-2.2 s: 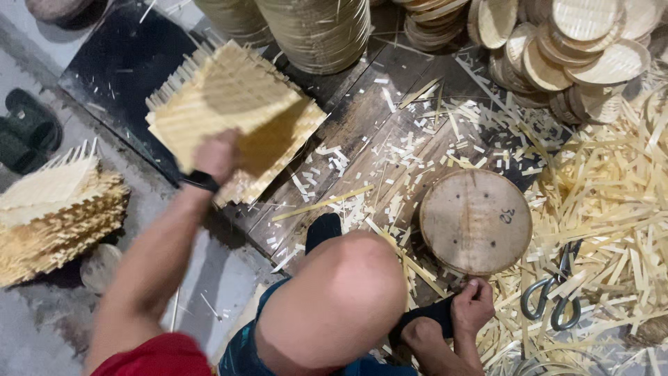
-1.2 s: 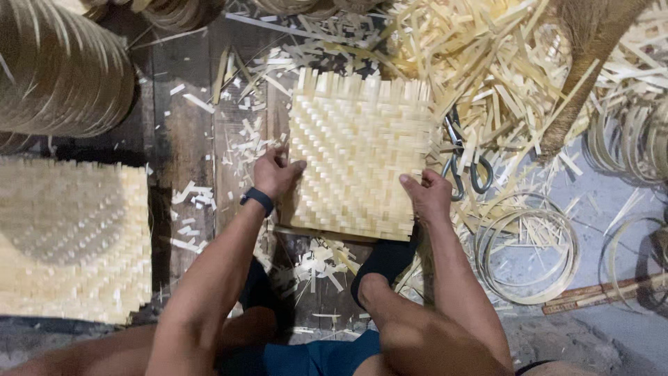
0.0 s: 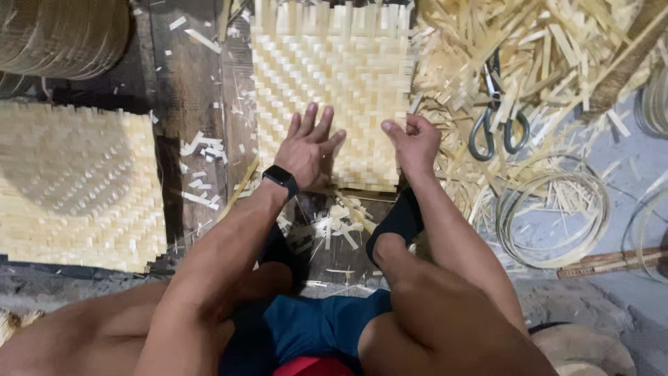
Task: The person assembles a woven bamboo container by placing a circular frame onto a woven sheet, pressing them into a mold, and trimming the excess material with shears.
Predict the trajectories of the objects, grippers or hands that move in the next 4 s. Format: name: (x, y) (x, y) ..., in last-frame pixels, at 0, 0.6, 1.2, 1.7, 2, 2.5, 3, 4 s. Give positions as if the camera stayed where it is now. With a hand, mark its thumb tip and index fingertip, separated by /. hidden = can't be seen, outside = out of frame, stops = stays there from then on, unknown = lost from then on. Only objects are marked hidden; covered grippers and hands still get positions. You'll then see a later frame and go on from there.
woven bamboo sheet: (332, 99) (339, 114) stops
thin bamboo hoop: hidden (565, 224) (592, 224) outside (501, 174) (399, 113) (380, 119) (341, 127)
left hand: (322, 174)/(340, 135) (327, 181)/(345, 139) (363, 156)/(353, 114) (420, 150)/(410, 102) (384, 85)/(400, 117) (288, 73)/(297, 98) (281, 90)/(293, 112) (280, 125)/(273, 111)
right hand: (385, 125)/(394, 123) (519, 235)/(525, 237) (557, 247)/(555, 240) outside outside/(614, 148) (525, 88)/(484, 116) (506, 104)/(470, 128) (403, 131)/(407, 125)

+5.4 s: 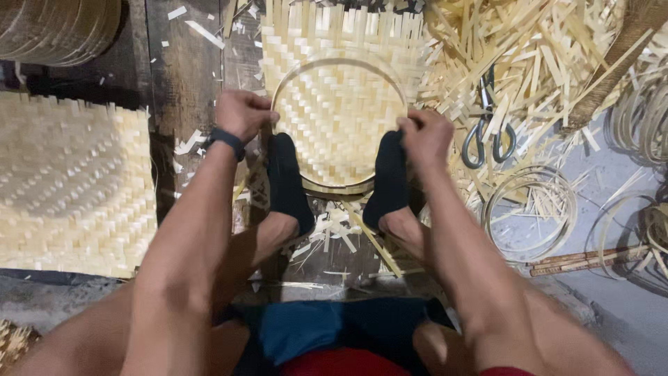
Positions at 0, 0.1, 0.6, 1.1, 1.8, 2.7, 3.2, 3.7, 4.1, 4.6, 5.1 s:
woven bamboo sheet: (340, 102) (340, 102) (348, 105) (345, 111) (341, 111) (338, 101) (335, 106) (341, 109) (341, 109) (353, 81) (351, 101)
thin bamboo hoop: (339, 123) (343, 116) (345, 109) (345, 109) (341, 110) (338, 101) (335, 106) (341, 109) (341, 109) (353, 81) (351, 97)
left hand: (278, 106)/(272, 97) (289, 85)/(285, 74) (343, 40)/(339, 38) (344, 31)/(335, 44) (338, 28)/(326, 46) (309, 134)/(320, 90) (304, 130)/(315, 92) (295, 150)/(294, 99) (261, 111)/(237, 95) (253, 70)/(275, 64) (310, 94)/(274, 75)
right hand: (394, 121)/(404, 109) (351, 141)/(371, 107) (303, 175)/(304, 141) (365, 39)/(362, 35) (383, 46)/(377, 72) (360, 147)/(337, 105) (362, 149)/(347, 112) (402, 141)/(398, 123) (470, 150)/(479, 130) (430, 102)/(423, 102) (407, 105)/(422, 85)

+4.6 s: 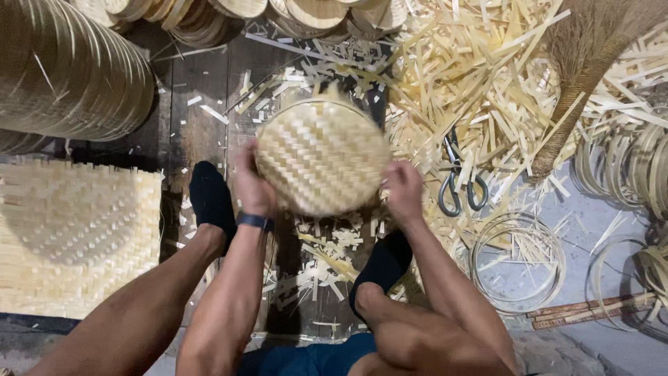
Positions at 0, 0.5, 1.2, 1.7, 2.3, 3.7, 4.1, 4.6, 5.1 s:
woven bamboo sheet: (322, 157) (322, 172) (324, 175) (330, 180) (337, 166) (340, 170) stops
thin bamboo hoop: (322, 157) (322, 169) (324, 175) (330, 178) (338, 164) (340, 168) (338, 172) stops
round wooden mold: hidden (323, 169) (325, 175) (330, 178) (338, 165) (343, 168) (341, 173) stops
metal shears: (458, 174) (458, 174) (458, 174) (450, 167) (440, 221) (396, 163) (397, 163) (399, 165) (408, 167)
left hand: (240, 154)/(260, 147) (290, 168)/(261, 155) (314, 190)/(292, 159) (361, 190)/(332, 162) (362, 191)/(353, 153) (350, 194)/(362, 163) (347, 198)/(363, 170) (342, 208)/(363, 186) (349, 210)/(357, 184)
right hand: (389, 169)/(387, 168) (370, 173)/(382, 155) (343, 177)/(338, 151) (446, 199)/(464, 184) (441, 221)/(444, 222) (404, 182)/(417, 175) (402, 179)/(421, 172) (404, 177)/(416, 168) (411, 170)/(421, 170)

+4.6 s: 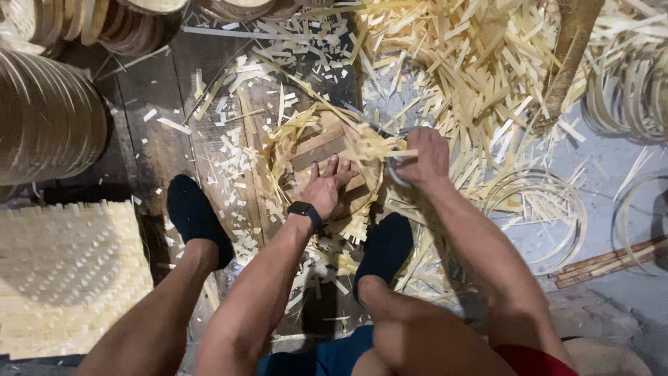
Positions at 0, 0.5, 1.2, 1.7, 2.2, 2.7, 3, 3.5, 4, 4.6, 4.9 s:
metal shears: (388, 146) (399, 147) (407, 153) (411, 153) (399, 157) (401, 151) (389, 150) (382, 151) (389, 152) (396, 151) (383, 148)
left hand: (334, 203)/(354, 175) (342, 204)/(347, 174) (364, 169)/(316, 143) (365, 183)/(328, 146) (361, 185)/(328, 144) (353, 199)/(345, 153) (350, 196)/(345, 154) (341, 201)/(355, 165) (349, 209)/(355, 192) (343, 197)/(324, 179) (349, 157)/(301, 155)
right hand: (397, 158)/(410, 145) (404, 148)/(416, 146) (410, 160)/(426, 149) (416, 169)/(430, 160) (403, 163)/(418, 158) (413, 159)/(421, 156) (396, 145)/(402, 143) (396, 155)/(406, 146) (398, 149)/(405, 149) (405, 154)/(410, 154) (396, 149)/(407, 154)

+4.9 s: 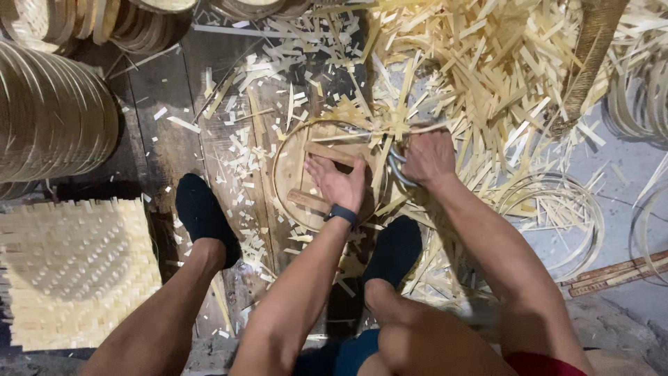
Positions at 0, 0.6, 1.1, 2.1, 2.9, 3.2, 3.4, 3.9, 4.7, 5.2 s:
woven bamboo sheet: (330, 175) (326, 175) (327, 173) (329, 174) (328, 179) (328, 179) (330, 181) (331, 185) (325, 191) (329, 173)
thin bamboo hoop: (330, 175) (326, 175) (327, 173) (329, 174) (328, 179) (328, 179) (330, 181) (331, 185) (325, 191) (329, 173)
round wooden mold: (330, 175) (326, 175) (327, 173) (329, 174) (329, 180) (329, 180) (332, 182) (333, 186) (325, 191) (329, 173)
metal shears: (392, 148) (393, 149) (406, 154) (399, 143) (424, 128) (457, 123) stops
left hand: (358, 158)/(310, 157) (365, 176)/(319, 149) (363, 197)/(339, 154) (348, 213)/(351, 164) (347, 215)/(351, 168) (345, 141)/(343, 132) (355, 129)/(343, 122) (356, 136)/(343, 127) (279, 168)/(272, 168) (293, 207)/(297, 208)
right hand: (406, 149)/(417, 154) (405, 153)/(416, 155) (416, 154)/(416, 141) (413, 156)/(414, 141) (424, 151)/(432, 148) (459, 144)/(453, 145) (391, 183)/(393, 177) (382, 178)/(390, 178) (381, 192)/(382, 195) (372, 199)/(372, 206)

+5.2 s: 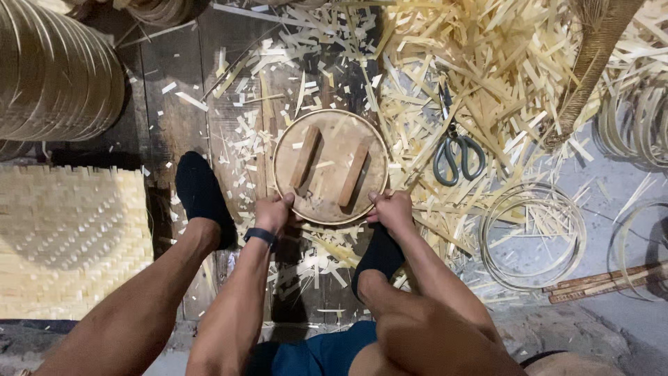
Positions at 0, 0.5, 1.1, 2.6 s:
woven bamboo sheet: (331, 167) (327, 160) (363, 148) (325, 153)
thin bamboo hoop: (331, 167) (327, 160) (363, 151) (325, 155)
round wooden mold: (331, 167) (327, 160) (369, 163) hidden
left hand: (292, 197)/(295, 199) (306, 202)/(307, 200) (329, 179)/(330, 151) (352, 187)/(355, 164)
right hand: (370, 196)/(369, 203) (366, 193)/(366, 195) (365, 171)/(356, 160) (384, 213)/(385, 205)

